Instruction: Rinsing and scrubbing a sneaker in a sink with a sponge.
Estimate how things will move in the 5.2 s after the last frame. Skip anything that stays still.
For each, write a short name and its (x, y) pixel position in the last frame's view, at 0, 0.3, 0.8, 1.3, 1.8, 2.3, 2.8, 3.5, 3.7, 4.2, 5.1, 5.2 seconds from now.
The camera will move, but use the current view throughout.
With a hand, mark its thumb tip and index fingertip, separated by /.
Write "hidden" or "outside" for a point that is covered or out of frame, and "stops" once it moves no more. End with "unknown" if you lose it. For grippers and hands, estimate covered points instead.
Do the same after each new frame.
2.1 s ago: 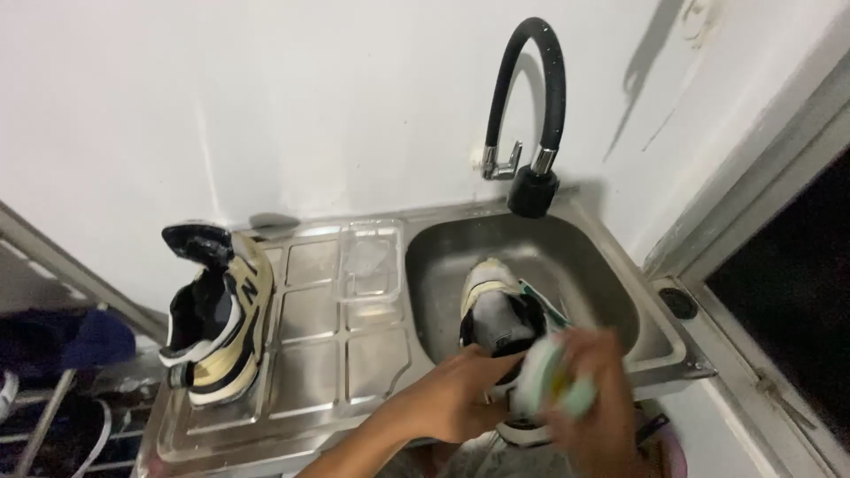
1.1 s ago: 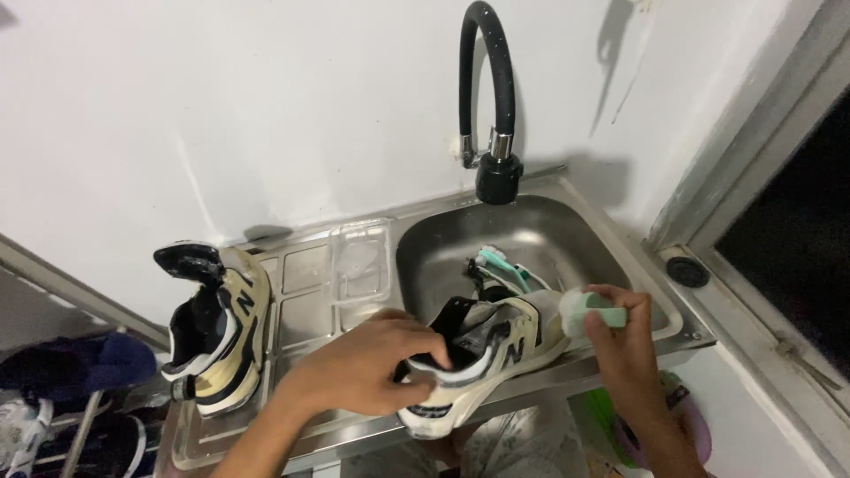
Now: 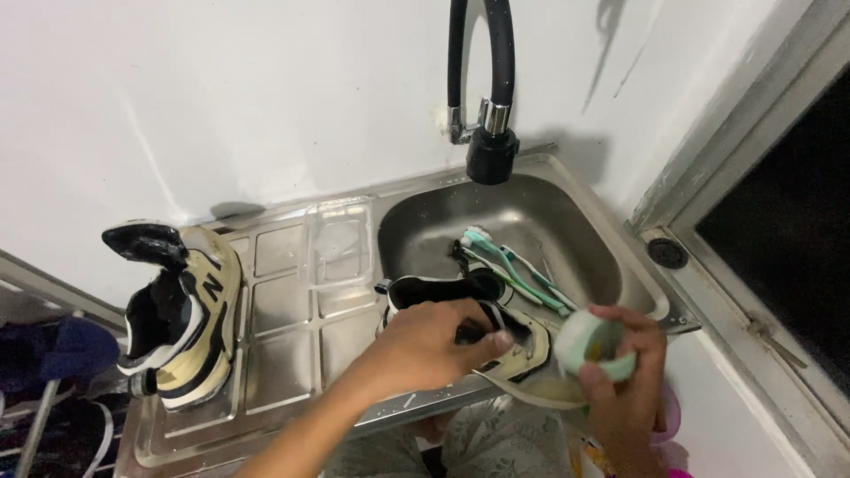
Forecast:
beige and black sneaker with grey tongue: (498, 343) (499, 341) (491, 317) (523, 235) (489, 243) (452, 255) (443, 261) (441, 261) (465, 274) (478, 282) (446, 263) (439, 269)
mint green scrub brush with loop handle: (592, 347) (605, 364) (599, 319) (612, 135) (526, 178) (477, 158) (333, 216) (331, 248) (331, 248) (323, 245) (447, 198) (449, 215)
left hand: (513, 337)/(496, 340) (511, 282)/(499, 305) (462, 224)/(501, 264) (436, 177)/(521, 202) (477, 227)/(476, 225) (441, 241)/(427, 199) (401, 236)/(422, 221) (395, 226)/(420, 215) (430, 244)/(451, 238) (437, 260)/(442, 246) (391, 196)/(419, 195) (389, 198)/(416, 192)
right hand: (584, 370)/(612, 333) (599, 385)/(627, 381) (590, 354)/(621, 337) (603, 166)/(638, 156) (505, 185)/(536, 180) (471, 186)/(481, 182) (342, 208)/(349, 209) (343, 191)/(373, 196) (348, 229)/(335, 215) (331, 270)/(334, 249) (444, 217)/(452, 198) (451, 235)/(444, 199)

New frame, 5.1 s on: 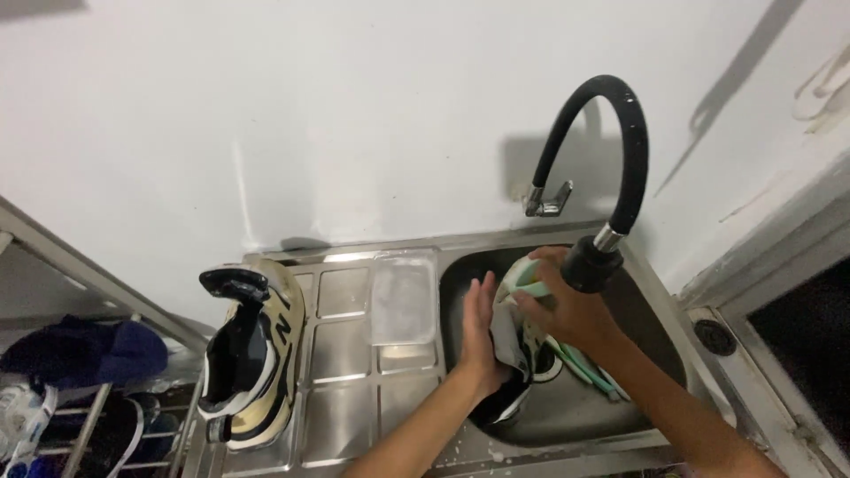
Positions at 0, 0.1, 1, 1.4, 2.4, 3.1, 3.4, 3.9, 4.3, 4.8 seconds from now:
mint green scrub brush with loop handle: (522, 281) (521, 298) (540, 323) (545, 342) (564, 341) (576, 332) (582, 322) (555, 367) (581, 317) (573, 347)
left hand: (475, 281)/(491, 272) (472, 282)/(489, 269) (489, 297)/(512, 279) (482, 286)/(507, 278) (516, 341)/(496, 290) (499, 293)/(507, 279) (496, 292)/(508, 280) (489, 293)/(501, 278) (493, 292)/(501, 279) (498, 297)/(506, 277)
right hand: (517, 301)/(526, 282) (521, 319)/(518, 282) (519, 347)/(543, 324) (533, 372)/(544, 340) (550, 352)/(563, 320) (565, 371)/(568, 309) (562, 346)/(567, 296) (544, 376)/(554, 334) (561, 351)/(573, 312) (563, 375)/(571, 331)

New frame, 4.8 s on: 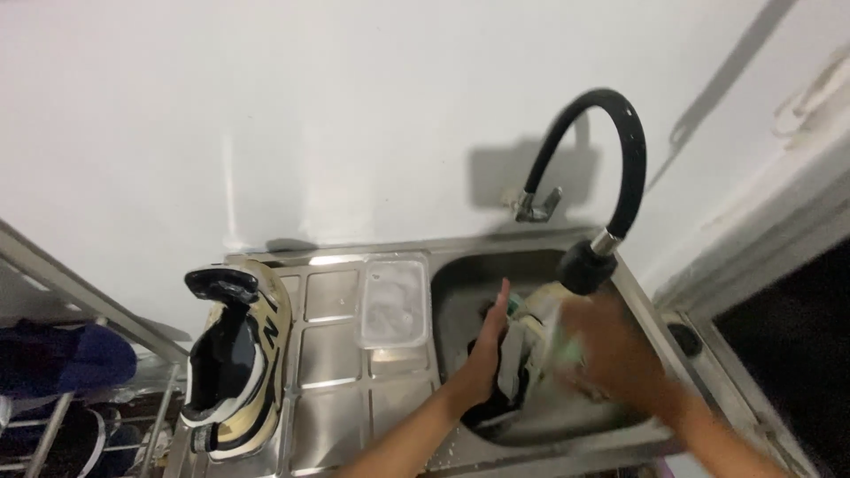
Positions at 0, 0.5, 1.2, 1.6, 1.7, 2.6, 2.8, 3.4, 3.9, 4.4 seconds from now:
beige and black sneaker with grey tongue: (521, 353) (520, 353) (517, 346) (521, 353) (522, 354) (531, 366) (560, 377) (539, 401) (495, 365) (493, 383)
mint green scrub brush with loop handle: (564, 348) (544, 381) (587, 320) (548, 377) (583, 320) (605, 312) (612, 299) (590, 369) (536, 372) (534, 391)
left hand: (499, 297)/(503, 279) (491, 295)/(521, 288) (480, 293)/(505, 284) (489, 294)/(497, 277) (493, 295)/(500, 278) (506, 304)/(508, 285) (538, 310)/(543, 284) (578, 349)/(542, 303) (520, 358)/(511, 313) (519, 353)/(510, 314)
right hand: (554, 375)/(563, 333) (536, 386)/(547, 350) (567, 346)/(567, 346) (544, 388)/(549, 336) (554, 345)/(569, 317) (578, 325)/(595, 308) (611, 285)/(615, 291) (582, 367)/(597, 361) (521, 379)/(541, 371) (524, 394)/(533, 366)

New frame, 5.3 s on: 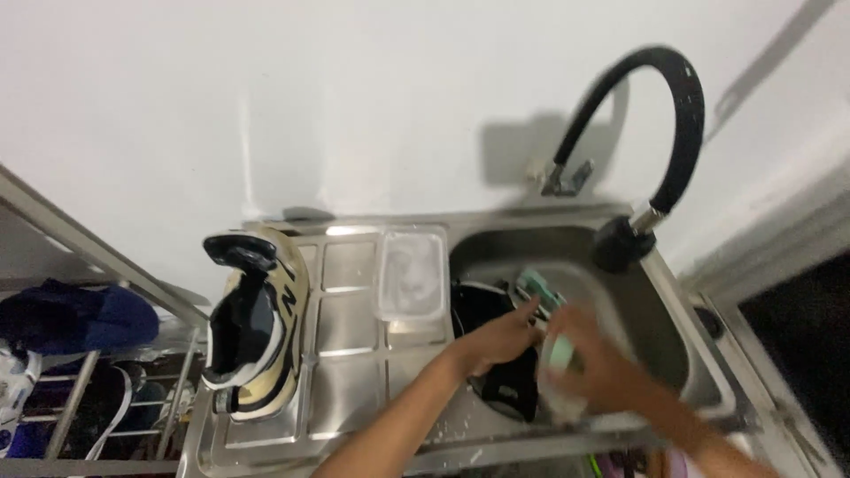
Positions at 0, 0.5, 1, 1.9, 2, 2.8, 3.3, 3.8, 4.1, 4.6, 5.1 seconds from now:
beige and black sneaker with grey tongue: (515, 361) (516, 357) (533, 361) (557, 307) (553, 300) (545, 287) (544, 304) (536, 284) (539, 288) (550, 280) (544, 293)
mint green scrub brush with loop handle: (558, 352) (544, 381) (572, 330) (642, 311) (622, 314) (572, 373) (606, 296) (554, 304) (568, 292) (543, 290) (561, 274)
left hand: (542, 333)/(535, 297) (545, 329)/(529, 284) (547, 333)/(543, 281) (522, 286)/(513, 264) (504, 278)/(506, 257) (479, 255)/(508, 246) (477, 259)/(528, 253) (487, 260)/(516, 246) (565, 302)/(543, 274) (506, 276)/(550, 266) (504, 275)/(550, 268)
right hand: (544, 368)/(553, 352) (531, 378)/(548, 366) (554, 344)/(571, 334) (608, 322)/(652, 321) (605, 327)/(638, 326) (588, 348)/(545, 343) (615, 313)/(604, 292) (542, 320)/(548, 286) (568, 303)/(569, 273) (578, 256)/(582, 257) (558, 292)/(564, 273)

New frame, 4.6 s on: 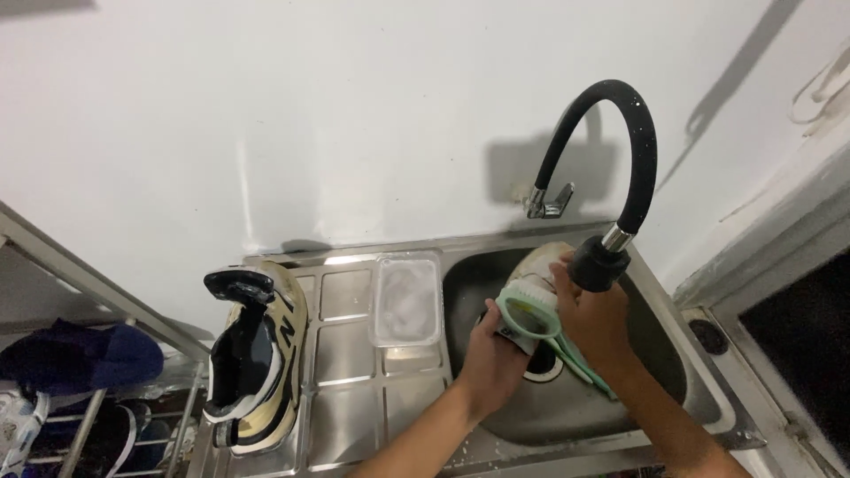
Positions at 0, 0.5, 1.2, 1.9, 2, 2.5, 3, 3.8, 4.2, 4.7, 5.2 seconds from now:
mint green scrub brush with loop handle: (529, 309) (544, 293) (527, 310) (529, 346) (527, 332) (530, 332) (563, 312) (518, 335) (518, 322) (550, 298) (522, 319)
left hand: (490, 297)/(532, 286) (489, 296)/(533, 288) (495, 297)/(535, 292) (497, 304)/(537, 309) (497, 307)/(532, 310) (495, 301)/(525, 306) (495, 301)/(530, 297) (503, 305)/(536, 312) (501, 307)/(533, 314) (503, 309)/(528, 304) (496, 306)/(534, 311)
right hand: (559, 275)/(564, 275) (542, 311)/(548, 292) (516, 334)/(514, 291) (537, 354)/(537, 329) (518, 360)/(533, 341) (533, 351)/(540, 323) (545, 309)/(555, 319) (515, 324)/(536, 323) (524, 331)/(534, 354) (551, 304)/(566, 322) (526, 321)/(536, 334)

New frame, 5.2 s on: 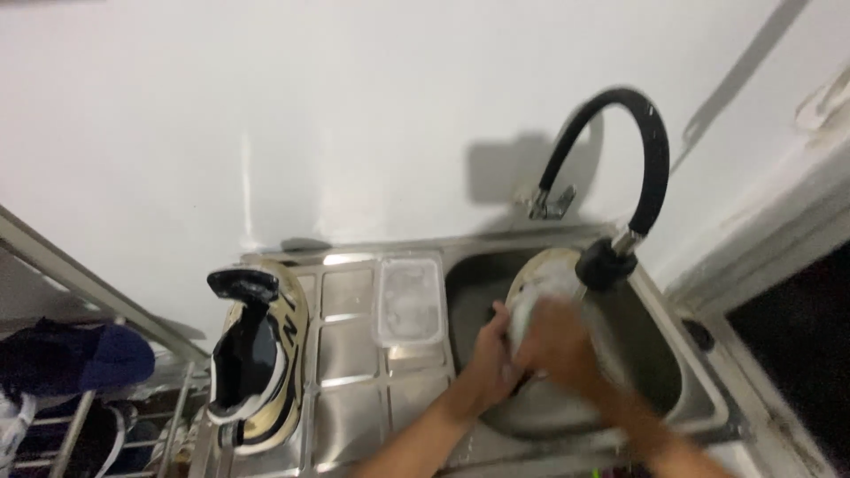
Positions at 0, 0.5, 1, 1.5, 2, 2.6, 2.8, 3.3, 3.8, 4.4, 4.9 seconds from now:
beige and black sneaker with grey tongue: (534, 305) (534, 307) (538, 306) (537, 313) (547, 302) (543, 321) (540, 321) (537, 311) (540, 304) (540, 301) (537, 326)
mint green scrub brush with loop handle: (527, 319) (552, 299) (532, 327) (556, 294) (528, 335) (563, 302) (583, 304) (535, 320) (526, 333) (529, 337) (562, 294)
left hand: (502, 305)/(539, 311) (506, 304)/(537, 306) (502, 304)/(540, 313) (506, 303)/(546, 300) (504, 306)/(542, 320) (519, 308)/(547, 302) (556, 329)/(557, 307) (545, 341)/(553, 312) (558, 325)/(561, 331) (549, 340)/(557, 313) (547, 335)/(557, 323)
right hand: (532, 321)/(541, 333) (553, 310)/(567, 333) (535, 344)/(546, 365) (545, 304)/(568, 316) (514, 361)/(534, 377) (567, 303)/(570, 312) (567, 303)/(594, 275) (521, 336)/(539, 314) (525, 342)/(549, 300) (530, 332)/(542, 321) (544, 311)/(557, 302)

